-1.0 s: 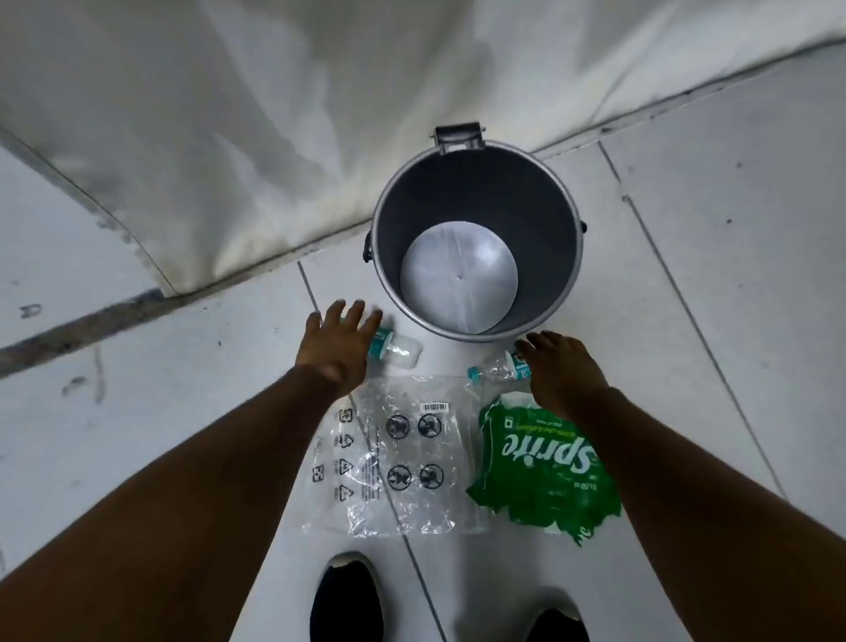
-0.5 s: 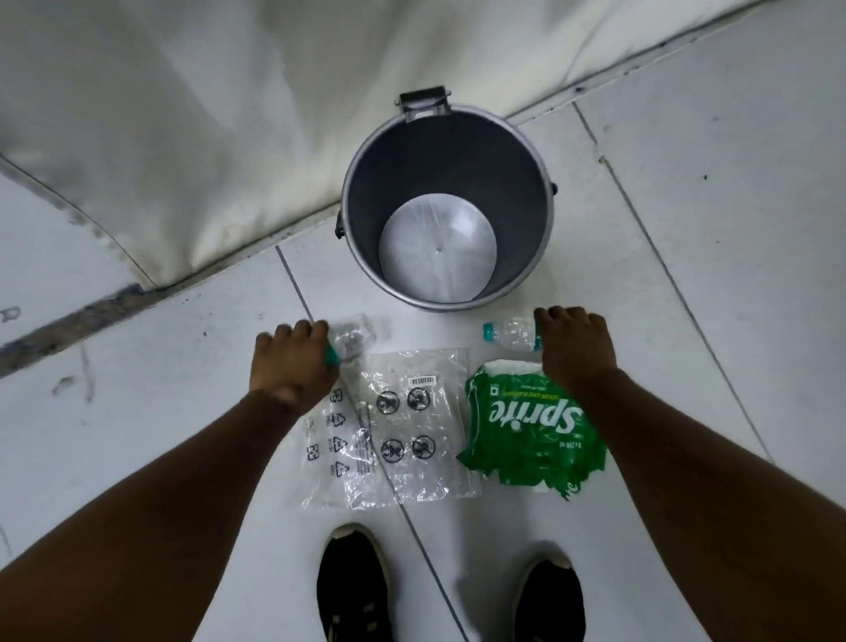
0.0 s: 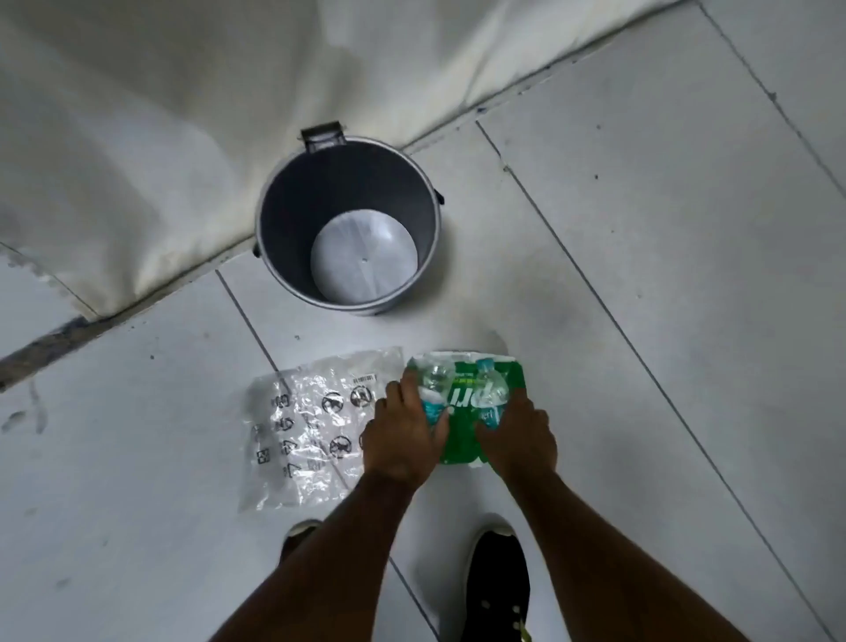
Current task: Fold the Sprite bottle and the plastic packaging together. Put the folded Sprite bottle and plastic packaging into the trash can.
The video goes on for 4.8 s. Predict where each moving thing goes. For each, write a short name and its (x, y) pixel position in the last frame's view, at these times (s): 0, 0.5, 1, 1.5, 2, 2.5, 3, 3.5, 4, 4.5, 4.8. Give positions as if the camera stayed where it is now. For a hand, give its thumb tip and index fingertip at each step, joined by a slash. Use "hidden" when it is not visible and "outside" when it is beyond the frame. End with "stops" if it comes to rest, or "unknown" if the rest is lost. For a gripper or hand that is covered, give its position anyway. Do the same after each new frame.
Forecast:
small clear bottle with teal label: (432, 396) (465, 394) (467, 389) (470, 388) (331, 435) (295, 421) (298, 416) (301, 414) (286, 414) (230, 194) (306, 153)
small clear bottle with teal label: (490, 398) (491, 397) (487, 395) (499, 398) (376, 427) (329, 421) (335, 424) (335, 421) (326, 437) (304, 230) (351, 173)
green Sprite wrapper: (465, 408) (465, 408) (470, 402) (480, 407) (350, 449) (311, 434) (313, 432) (315, 431) (304, 458) (260, 247) (325, 191)
clear printed plastic bag: (324, 428) (324, 428) (324, 428) (324, 428) (324, 428) (324, 428) (324, 428) (324, 428) (316, 446) (283, 254) (335, 200)
left hand: (449, 410)/(411, 368) (472, 410)/(439, 364) (479, 423)/(451, 364) (478, 423)/(452, 373) (360, 461)/(305, 426) (316, 446)/(261, 414) (325, 439)/(258, 388) (319, 439)/(279, 392) (307, 444)/(254, 410) (265, 268)/(190, 198) (328, 204)/(271, 158)
right hand: (477, 423)/(512, 400) (475, 420)/(514, 393) (468, 412)/(507, 361) (484, 412)/(514, 365) (363, 454)/(388, 391) (320, 441)/(344, 387) (324, 441)/(359, 368) (328, 444)/(348, 370) (301, 475)/(340, 379) (264, 276)/(327, 127) (334, 212)/(362, 97)

